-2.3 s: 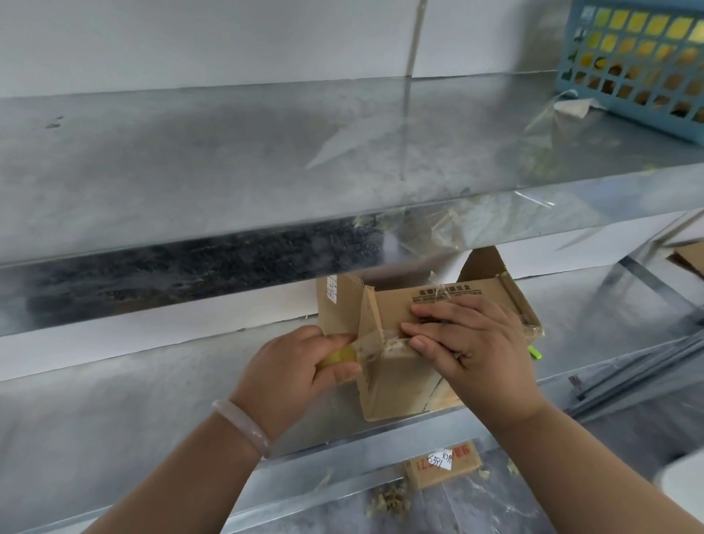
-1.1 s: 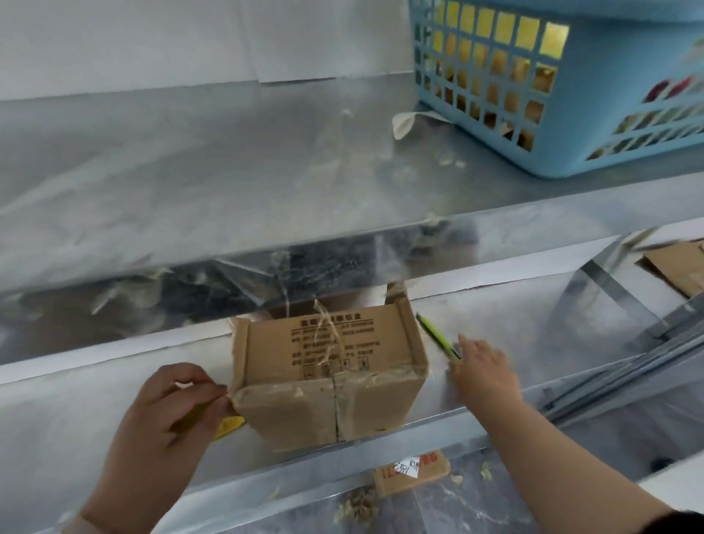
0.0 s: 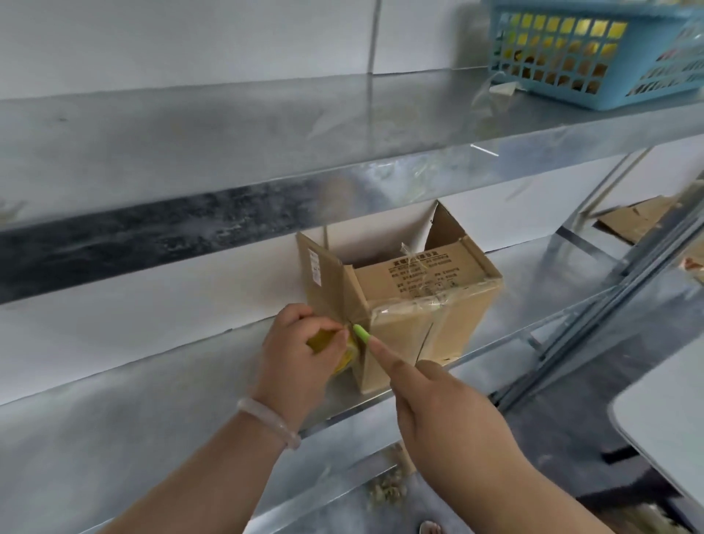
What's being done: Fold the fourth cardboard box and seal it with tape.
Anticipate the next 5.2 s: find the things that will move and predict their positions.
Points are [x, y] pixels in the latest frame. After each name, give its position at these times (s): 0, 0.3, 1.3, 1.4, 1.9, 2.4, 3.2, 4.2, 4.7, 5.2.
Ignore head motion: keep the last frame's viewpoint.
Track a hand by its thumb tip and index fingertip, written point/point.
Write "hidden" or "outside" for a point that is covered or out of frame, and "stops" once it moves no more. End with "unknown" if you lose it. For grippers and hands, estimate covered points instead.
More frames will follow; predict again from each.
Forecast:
brown cardboard box: [401, 299] [401, 299] [401, 299] [401, 299] [401, 299] [443, 284] stops
yellow tape roll: [333, 348] [339, 350] hidden hidden [272, 377] [280, 383] stops
green utility knife: [367, 339] [365, 336] [469, 314] [546, 298] [490, 308] [617, 277] stops
left hand: [346, 333]/[343, 329] [351, 333]/[347, 332] [295, 343]/[301, 343] [290, 341]/[295, 344] [315, 365]/[314, 341] [416, 278]/[354, 268] [389, 295]/[371, 275] [443, 297]/[434, 288] [441, 294]/[438, 288] [432, 304]/[425, 287]
right hand: [392, 384]/[374, 321] [401, 382]/[376, 313] [473, 359]/[461, 304] [539, 325]/[541, 286] [500, 323]/[477, 299] [463, 271]/[482, 225] [494, 265]/[479, 253] [475, 294]/[466, 278] [468, 285]/[456, 284] [470, 289]/[453, 280]

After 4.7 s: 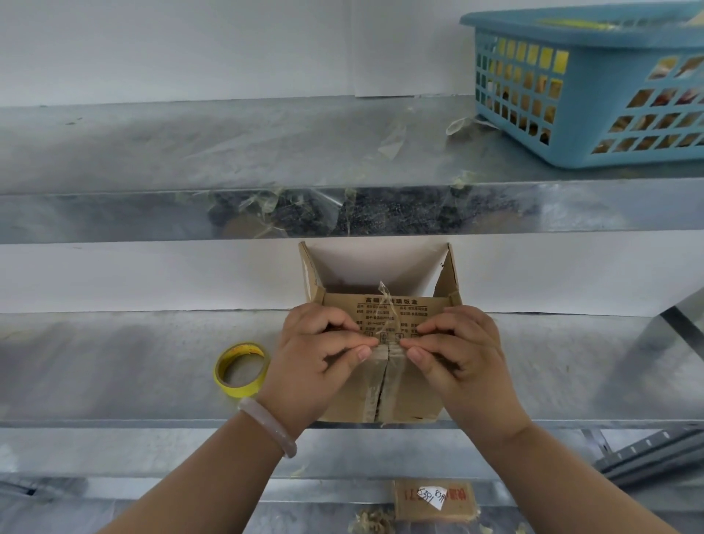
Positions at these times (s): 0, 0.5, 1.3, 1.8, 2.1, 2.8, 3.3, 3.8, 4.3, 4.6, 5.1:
brown cardboard box: [382, 337] [381, 337] [382, 337] [384, 338] [384, 339] [373, 381] [376, 373] [385, 390] [376, 356] [403, 370] [405, 385]
left hand: [369, 342]/[374, 334] [354, 349]/[363, 329] [328, 329]/[321, 284] [318, 322]/[318, 302] [318, 323]/[325, 299] [298, 338]/[283, 312] [311, 369]/[264, 313] [310, 395]/[299, 322] [304, 301]/[302, 310] [330, 340]/[335, 351] [348, 358]/[363, 333]
right hand: [410, 342]/[406, 337] [414, 348]/[404, 332] [446, 332]/[454, 287] [453, 330]/[443, 311] [469, 319]/[436, 317] [439, 391]/[454, 334] [443, 378]/[461, 315] [487, 347]/[463, 319] [432, 326]/[448, 277] [380, 350]/[382, 301] [357, 455]/[360, 317]

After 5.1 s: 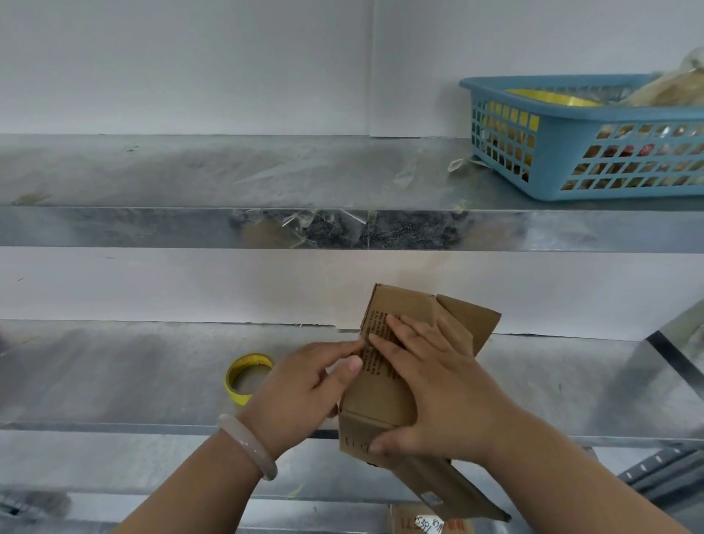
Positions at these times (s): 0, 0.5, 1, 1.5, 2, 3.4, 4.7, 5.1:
brown cardboard box: [409, 385] [376, 368] [367, 349] [371, 340] stops
yellow tape roll: [251, 379] [251, 379] [251, 379] [250, 378] [249, 361] [267, 321] [254, 350] [272, 351]
left hand: [360, 357]/[373, 337] [336, 314]/[328, 295] [308, 336]/[295, 311] [247, 381]/[258, 359] [244, 380]/[246, 373] [270, 325]/[284, 313] [272, 331]/[247, 344] [296, 345]/[262, 349]
right hand: [367, 443]/[369, 324] [425, 415]/[412, 379] [416, 374]/[423, 325] [402, 376]/[424, 311] [301, 358]/[310, 322] [332, 299]/[342, 285] [455, 333]/[447, 335] [458, 340]/[449, 343]

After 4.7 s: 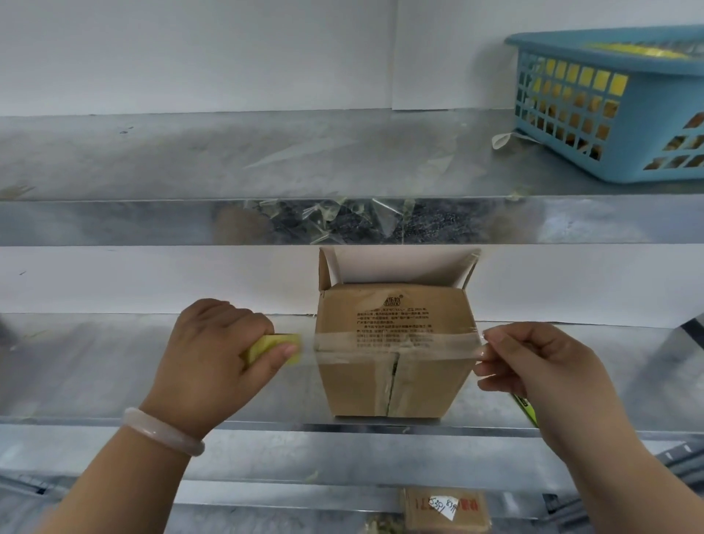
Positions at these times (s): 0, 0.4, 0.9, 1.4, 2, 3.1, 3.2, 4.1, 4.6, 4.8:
yellow tape roll: [271, 350] [290, 348] [297, 343] [297, 344] [296, 342] [285, 340] [285, 338] [270, 341] [264, 345] [270, 347]
left hand: [290, 333]/[263, 345] [316, 345]/[278, 348] [321, 340]/[290, 349] [318, 341]/[286, 353] [318, 340]/[290, 352] [316, 340]/[290, 350] [317, 338]/[291, 347] [299, 369]/[291, 335] [293, 353]/[300, 345] [301, 345]/[303, 352]
right hand: [491, 332]/[484, 335] [492, 337]/[484, 342] [478, 337]/[472, 346] [472, 349]/[465, 375] [412, 336]/[405, 314] [334, 340]/[333, 319] [323, 338]/[326, 313] [323, 338]/[322, 321] [325, 339]/[324, 321] [333, 348]/[332, 309]

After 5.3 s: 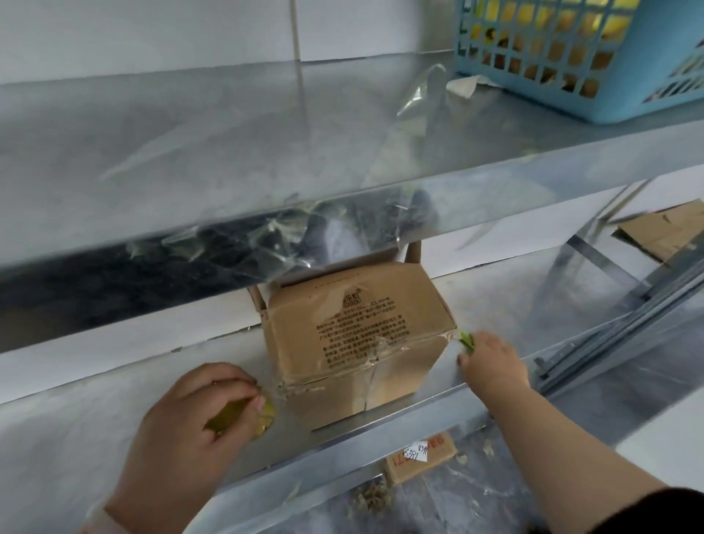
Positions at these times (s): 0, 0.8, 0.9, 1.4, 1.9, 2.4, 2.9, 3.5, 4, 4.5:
brown cardboard box: [354, 334] [354, 334] [354, 334] [354, 334] [354, 334] [354, 334] [354, 334] [386, 325] [380, 325] [373, 330]
yellow tape roll: [242, 416] [234, 432] [232, 432] [231, 423] [239, 428] [227, 400] [227, 399] [246, 437] stops
green utility knife: [466, 341] [278, 437] [261, 431] [268, 407] [269, 405] [267, 403] [502, 306] [494, 345] stops
left hand: [263, 408]/[267, 404] [254, 411]/[252, 406] [254, 408]/[252, 405] [260, 403]/[256, 402] [257, 390]/[252, 392] [235, 380]/[238, 377] [247, 415]/[245, 417] [333, 357]/[280, 325] [331, 347]/[286, 317] [397, 348]/[397, 330]
right hand: [465, 349]/[470, 346] [305, 513]/[259, 456] [294, 495]/[240, 461] [309, 467]/[267, 389] [308, 459]/[270, 382] [314, 451]/[259, 408] [513, 333]/[505, 312] [501, 301]/[481, 262] [464, 297]/[458, 253] [425, 333]/[404, 319]

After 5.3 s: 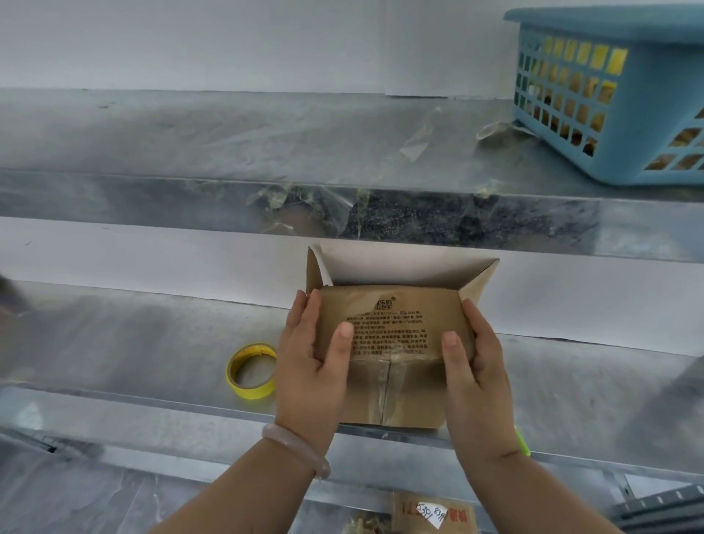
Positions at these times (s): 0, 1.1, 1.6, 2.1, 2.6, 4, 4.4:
brown cardboard box: [391, 339] [390, 342] [396, 341] [409, 364] [404, 395] [385, 402] [385, 399]
green utility knife: [521, 443] [487, 384] [565, 387] [571, 404] stops
left hand: [353, 323]/[318, 287] [335, 329]/[304, 290] [401, 361]/[396, 299] [380, 375]/[380, 295] [333, 392]/[331, 367] [357, 376]/[342, 335] [351, 364]/[335, 320]
right hand: [445, 333]/[467, 300] [489, 411]/[484, 379] [587, 428]/[580, 383] [558, 447]/[519, 431] [475, 423]/[523, 364] [403, 376]/[423, 334] [413, 362]/[437, 321]

